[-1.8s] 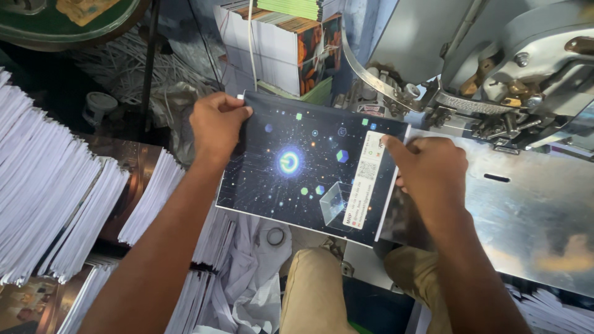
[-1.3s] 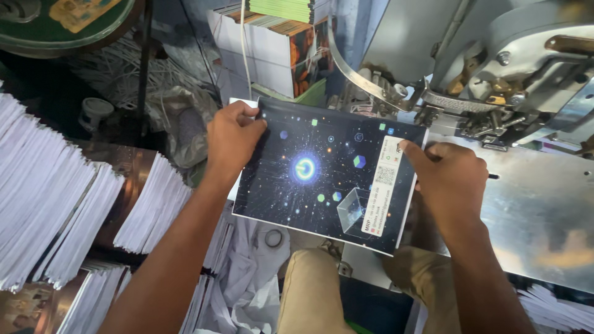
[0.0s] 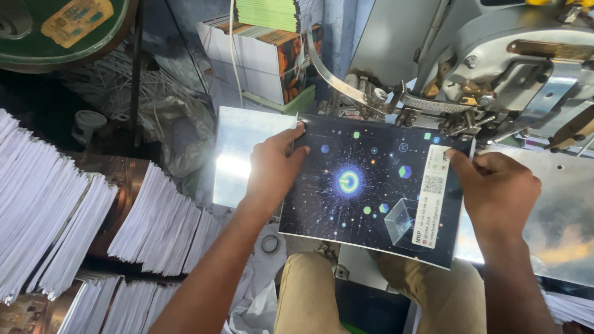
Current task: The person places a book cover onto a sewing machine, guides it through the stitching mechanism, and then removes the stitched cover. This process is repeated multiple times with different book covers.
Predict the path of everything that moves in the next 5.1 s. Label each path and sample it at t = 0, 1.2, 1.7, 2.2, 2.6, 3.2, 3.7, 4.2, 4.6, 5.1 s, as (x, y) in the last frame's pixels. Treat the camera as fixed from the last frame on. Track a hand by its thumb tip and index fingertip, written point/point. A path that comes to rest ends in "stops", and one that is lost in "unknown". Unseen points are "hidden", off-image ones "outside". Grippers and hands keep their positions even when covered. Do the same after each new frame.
notebook with blue face and space cover: (375, 189) (399, 194) (406, 195) (403, 197) (405, 198) (419, 200) (439, 205) (452, 207) (460, 209) (461, 210)
left hand: (306, 151)/(300, 123) (331, 157)/(334, 132) (337, 159)/(339, 134) (337, 159)/(339, 134) (338, 161)/(342, 135) (351, 162)/(355, 136) (369, 166)/(374, 139) (382, 167)/(387, 144) (389, 168)/(394, 144) (390, 169)/(395, 143)
right hand: (455, 155)/(471, 171) (478, 170)/(501, 141) (485, 173)/(496, 147) (485, 174)/(500, 150) (486, 177)/(500, 153) (486, 181)/(494, 149) (486, 181)/(493, 152) (481, 181)/(498, 153) (488, 183)/(505, 151) (491, 184)/(506, 153)

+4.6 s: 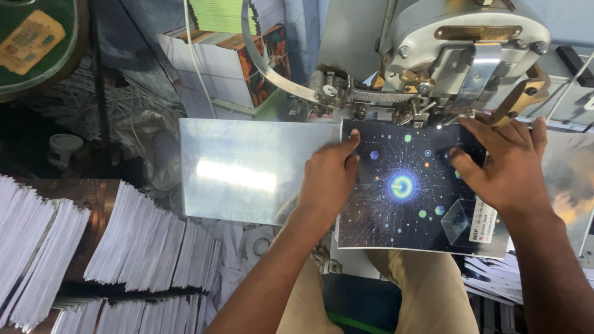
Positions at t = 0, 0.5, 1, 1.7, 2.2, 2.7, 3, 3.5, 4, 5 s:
notebook with blue face and space cover: (428, 187) (428, 188) (432, 190) (456, 190) (472, 192) (485, 193) (489, 194) (498, 195) (498, 194) (503, 194)
left hand: (355, 156)/(357, 131) (355, 156)/(358, 130) (358, 159)/(361, 133) (378, 161)/(381, 136) (394, 165)/(394, 138) (403, 166)/(404, 141) (409, 167)/(411, 140) (415, 168)/(416, 140) (416, 168)/(416, 140) (426, 184)/(426, 139)
right hand: (453, 158)/(466, 125) (456, 159)/(467, 127) (457, 159)/(470, 128) (423, 150)/(448, 129) (431, 157)/(459, 131) (442, 159)/(468, 130) (447, 160)/(475, 131) (453, 162)/(480, 133) (454, 160)/(481, 133) (503, 177)/(507, 121)

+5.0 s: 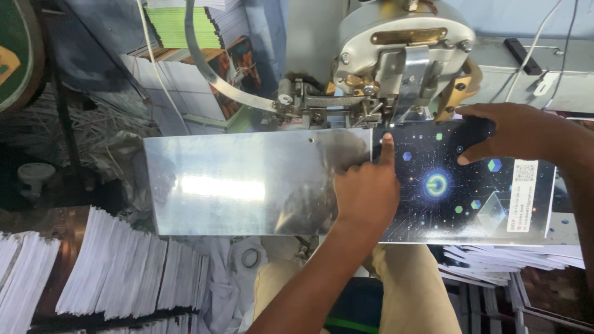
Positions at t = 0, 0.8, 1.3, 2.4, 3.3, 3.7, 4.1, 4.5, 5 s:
notebook with blue face and space cover: (463, 183) (513, 175) (569, 152) (564, 109) (581, 142) (567, 142) (559, 140) (555, 144) (555, 148)
left hand: (391, 180)/(387, 137) (446, 186)/(434, 159) (501, 195)/(485, 164) (509, 196)/(475, 151) (498, 151)/(495, 169) (502, 145)/(507, 161) (491, 151)/(501, 160) (490, 151)/(498, 161) (490, 150)/(496, 164)
right hand: (464, 166)/(464, 113) (518, 156)/(541, 127) (574, 133)/(585, 132) outside (549, 169)/(537, 147) (520, 176)/(524, 141) (496, 198)/(522, 163) (563, 198)/(581, 196) outside/(577, 201)

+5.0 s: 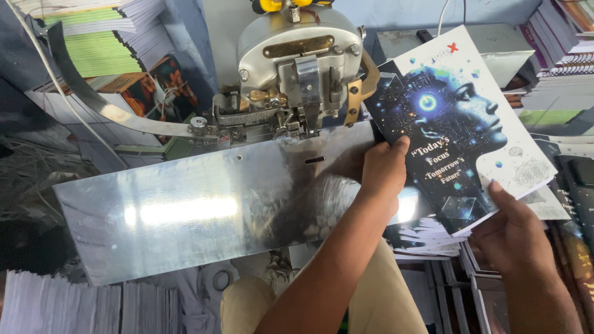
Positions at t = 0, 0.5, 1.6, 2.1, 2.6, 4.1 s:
notebook with blue face and space cover: (457, 128) (488, 122) (496, 162) (488, 169) (483, 173) (489, 164)
right hand: (495, 186)/(485, 172) (512, 183)/(510, 161) (501, 198)/(503, 191) (489, 196)/(493, 204) (484, 206)/(486, 225) (449, 114)/(447, 108)

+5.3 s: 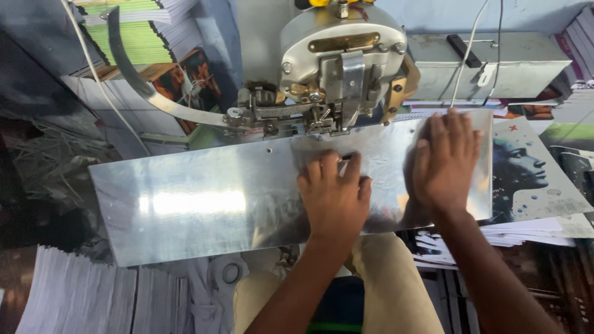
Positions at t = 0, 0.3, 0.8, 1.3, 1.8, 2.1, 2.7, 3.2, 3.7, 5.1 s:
left hand: (368, 183)/(356, 157) (346, 187)/(325, 157) (292, 190)/(268, 164) (254, 189)/(235, 165) (234, 188)/(219, 166) (230, 190)/(220, 166) (183, 207)/(161, 173) (74, 234)/(33, 204) outside outside
right hand: (424, 144)/(436, 115) (385, 158)/(389, 132) (318, 187)/(302, 168) (281, 182)/(268, 157) (251, 183)/(229, 152) (231, 181)/(224, 137) (208, 186)/(220, 140) (211, 184)/(228, 140) (208, 183)/(226, 141) (211, 184)/(231, 138)

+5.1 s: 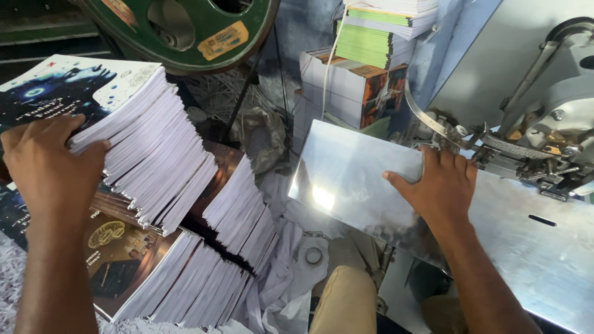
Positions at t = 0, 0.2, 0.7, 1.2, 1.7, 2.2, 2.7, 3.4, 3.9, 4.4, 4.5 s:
notebook with blue face and space cover: (70, 97) (72, 100) (89, 108) (133, 125) (178, 135) (257, 130) (339, 151) (425, 190) (439, 196) stops
left hand: (95, 152)/(77, 132) (83, 154)/(92, 132) (136, 147)/(144, 128) (184, 167)/(192, 149) (231, 188)/(238, 170) (280, 211)/(278, 183) (334, 224)/(324, 198) (398, 164)/(407, 117) (413, 183)/(422, 148) (409, 188)/(427, 142) (409, 190)/(429, 141)
right hand: (386, 178)/(425, 149) (386, 177)/(424, 147) (374, 175)/(405, 150) (303, 152)/(295, 160) (252, 152)/(234, 159) (298, 173)/(289, 161) (380, 200)/(371, 184) (454, 237)/(443, 224) (468, 246)/(459, 228) stops

